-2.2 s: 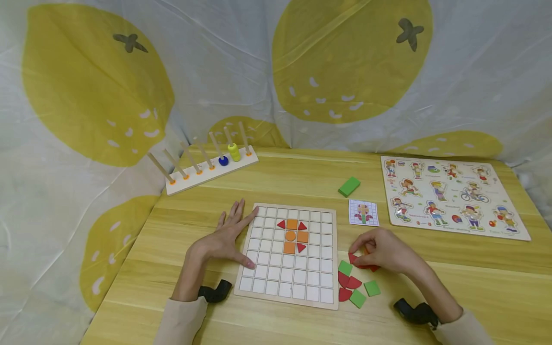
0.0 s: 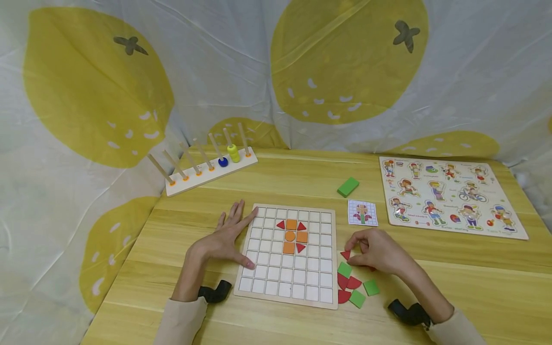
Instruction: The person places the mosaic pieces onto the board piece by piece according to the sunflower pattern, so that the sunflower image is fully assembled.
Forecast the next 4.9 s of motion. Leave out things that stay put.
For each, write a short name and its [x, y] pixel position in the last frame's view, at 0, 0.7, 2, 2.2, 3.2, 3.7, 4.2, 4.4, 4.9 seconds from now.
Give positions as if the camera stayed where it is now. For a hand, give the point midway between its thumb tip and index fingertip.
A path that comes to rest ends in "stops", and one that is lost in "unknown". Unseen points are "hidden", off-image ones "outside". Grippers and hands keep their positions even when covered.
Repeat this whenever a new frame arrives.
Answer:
red triangle tile: [346, 254] [313, 240] [278, 245] stops
right hand: [342, 258] [309, 245] [270, 250] [275, 245] [362, 255] [367, 259] [363, 261] [362, 261] [360, 253]

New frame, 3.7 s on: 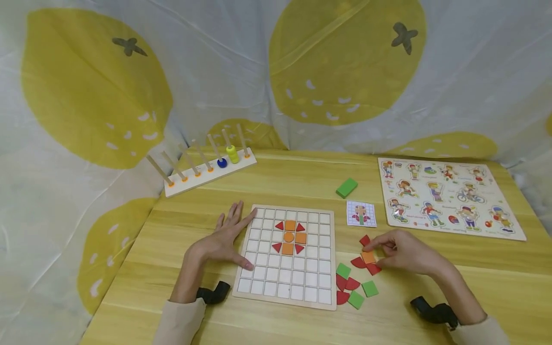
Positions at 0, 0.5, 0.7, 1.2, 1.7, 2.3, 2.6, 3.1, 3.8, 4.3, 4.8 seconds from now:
orange square tile: [368, 257] [368, 258] [368, 256] [366, 249] [308, 240] [279, 236] stops
right hand: [365, 260] [362, 262] [361, 262] [359, 254] [302, 243] [272, 239] [271, 239] [271, 236] [349, 244] [352, 265] [362, 243]

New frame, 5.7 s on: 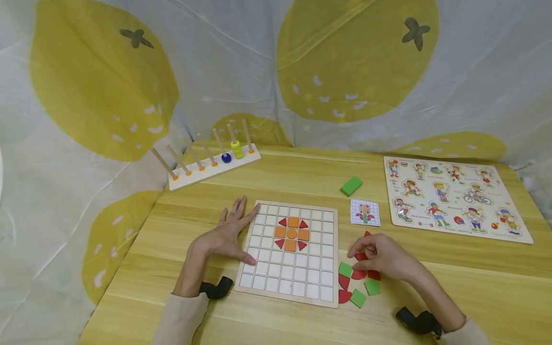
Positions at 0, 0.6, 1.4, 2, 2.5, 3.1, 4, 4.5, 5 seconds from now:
green square tile: [345, 269] [345, 269] [355, 252] [322, 247] [297, 248] stops
green square tile: [373, 287] [373, 287] [373, 287] [373, 287] [373, 287] [373, 287] [373, 287] [373, 287] [366, 277]
red quarter-circle tile: [358, 274] [361, 273] [372, 271] stops
right hand: [345, 265] [343, 267] [350, 258] [317, 251] [292, 252] [292, 252] [300, 248] [351, 276] [361, 282]

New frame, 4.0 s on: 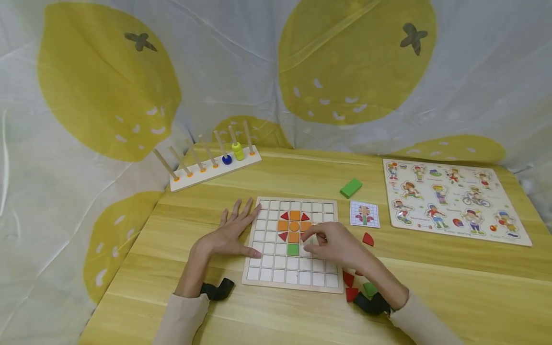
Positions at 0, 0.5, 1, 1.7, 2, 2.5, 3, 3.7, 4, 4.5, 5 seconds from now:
green square tile: [369, 289] [369, 289] [365, 277] [348, 257] [301, 258] [293, 262] stops
red quarter-circle tile: [368, 240] [368, 240] [368, 240] [368, 240] [368, 240] [368, 240] [368, 240] [368, 240] [368, 240] [364, 237] [355, 239]
right hand: [300, 248] [350, 276] [360, 283] [344, 262] [301, 264] [289, 267] [285, 266] [322, 246] [352, 241] [358, 241] [350, 242]

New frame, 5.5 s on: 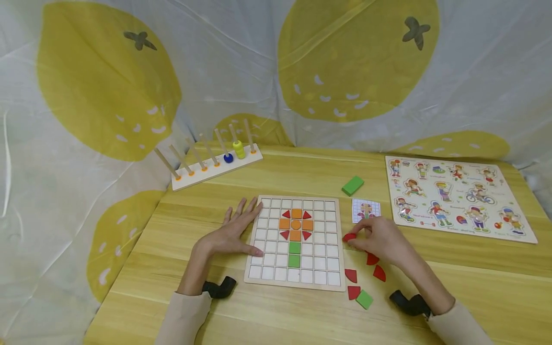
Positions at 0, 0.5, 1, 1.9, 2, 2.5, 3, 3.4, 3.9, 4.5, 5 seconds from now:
red quarter-circle tile: [349, 237] [312, 250] stops
red quarter-circle tile: hidden hidden hidden hidden hidden [366, 248] [360, 250] [357, 250] [354, 246] stops
right hand: [343, 241] [307, 253] [306, 252] [328, 244] [340, 244] [361, 251] [357, 253] [351, 252] [347, 251] [352, 246] [348, 248]

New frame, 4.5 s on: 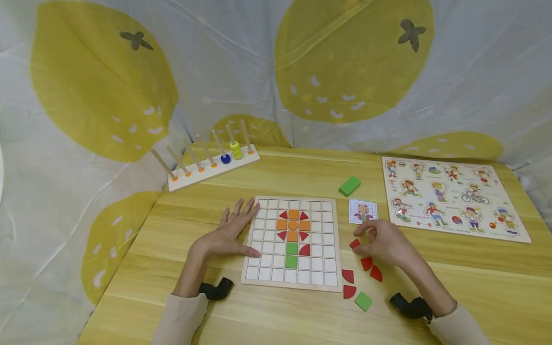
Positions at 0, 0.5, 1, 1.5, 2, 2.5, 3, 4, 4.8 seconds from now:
red quarter-circle tile: [354, 244] [352, 244] [330, 246] [318, 250] stops
red quarter-circle tile: [348, 276] [348, 276] [348, 276] [348, 276] [348, 276] [348, 276] [348, 276] [339, 255] [304, 262]
right hand: [349, 246] [345, 248] [324, 250] [311, 252] [310, 253] [339, 257] [345, 271] [334, 260] [299, 264]

